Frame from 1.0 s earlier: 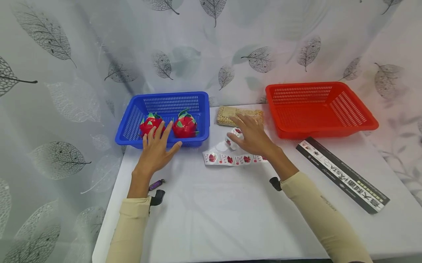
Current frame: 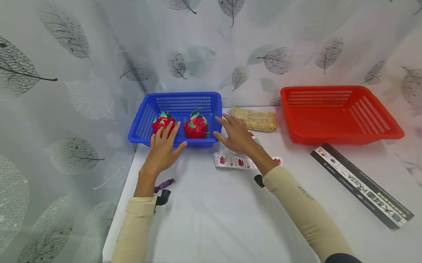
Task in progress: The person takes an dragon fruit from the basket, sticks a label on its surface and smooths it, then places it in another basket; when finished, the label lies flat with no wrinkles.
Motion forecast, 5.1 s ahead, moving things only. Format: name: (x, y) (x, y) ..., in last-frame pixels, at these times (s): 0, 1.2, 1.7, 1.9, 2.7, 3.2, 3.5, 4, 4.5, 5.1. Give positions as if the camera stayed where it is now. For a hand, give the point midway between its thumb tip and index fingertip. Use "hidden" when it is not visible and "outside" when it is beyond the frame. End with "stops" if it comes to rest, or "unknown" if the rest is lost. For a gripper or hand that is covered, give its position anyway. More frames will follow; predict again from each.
left hand: (184, 134) (191, 122) (198, 119) (200, 120) (203, 120) (203, 121) (203, 122) (201, 121) (197, 114) (195, 113)

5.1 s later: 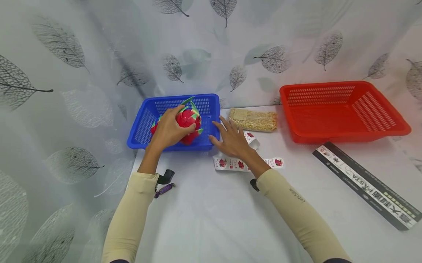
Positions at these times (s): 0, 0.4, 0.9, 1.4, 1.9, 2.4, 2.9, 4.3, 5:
red dragon fruit with green tips: (188, 124) (188, 135) (196, 152) (216, 166) (224, 173) (226, 173) (228, 174) (223, 177) (223, 177)
left hand: (191, 116) (191, 126) (200, 145) (220, 161) (228, 168) (231, 169) (232, 171) (261, 168) (260, 170)

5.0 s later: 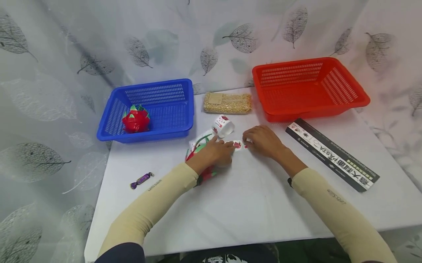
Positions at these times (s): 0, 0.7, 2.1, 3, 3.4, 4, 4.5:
white dragon fruit sticker label: (247, 144) (252, 142) (249, 119) (205, 156) (201, 169) stops
left hand: (235, 153) (235, 153) (235, 150) (196, 150) (191, 155) (197, 160) (198, 161)
right hand: (247, 142) (253, 137) (261, 120) (216, 151) (210, 163) (209, 162) (209, 159)

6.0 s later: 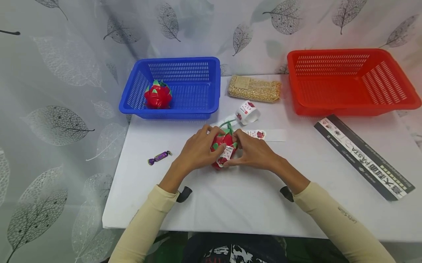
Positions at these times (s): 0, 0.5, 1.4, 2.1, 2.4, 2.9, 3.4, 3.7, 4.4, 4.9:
red dragon fruit with green tips: (224, 149) (221, 149) (221, 149) (218, 148) (220, 148) (227, 147) (275, 103) (322, 78) (317, 85) (313, 90)
left hand: (225, 141) (226, 149) (222, 147) (215, 128) (214, 127) (213, 129) (215, 132) (210, 131) (203, 121) (201, 117)
right hand: (231, 154) (232, 150) (225, 143) (214, 149) (217, 149) (225, 147) (274, 105) (321, 75) (316, 84) (310, 89)

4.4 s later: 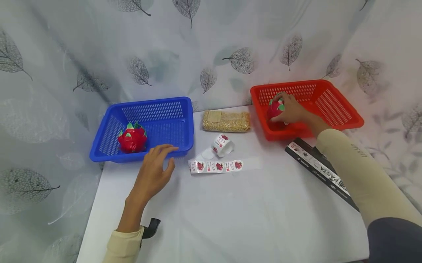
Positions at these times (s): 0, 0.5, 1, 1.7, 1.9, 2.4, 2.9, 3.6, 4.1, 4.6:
red dragon fruit with green tips: (132, 138) (132, 138) (132, 138) (132, 138) (132, 138) (132, 138) (131, 137) (134, 135) (134, 134) (134, 126)
left hand: (177, 155) (176, 151) (173, 152) (173, 152) (168, 151) (144, 138) (134, 130) (142, 132) (142, 133) (141, 124)
right hand: (276, 110) (273, 115) (270, 110) (190, 123) (186, 128) stops

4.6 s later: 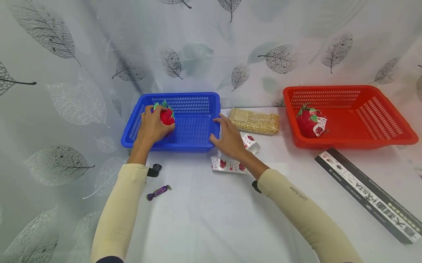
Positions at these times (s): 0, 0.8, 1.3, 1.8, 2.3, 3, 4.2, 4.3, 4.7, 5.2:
red dragon fruit with green tips: (164, 118) (216, 171) (224, 189) (226, 190) (227, 193) stops
white dragon fruit sticker label: (255, 168) (255, 168) (255, 168) (255, 168) (255, 168) (255, 168) (258, 166) (262, 166) (271, 164) (275, 157)
left hand: (170, 117) (224, 175) (234, 193) (235, 190) (222, 173) (216, 170) (214, 173) stops
right hand: (215, 127) (233, 122) (250, 146) (253, 163) (251, 166) (251, 167) (258, 163) (261, 162) (276, 159) (284, 156)

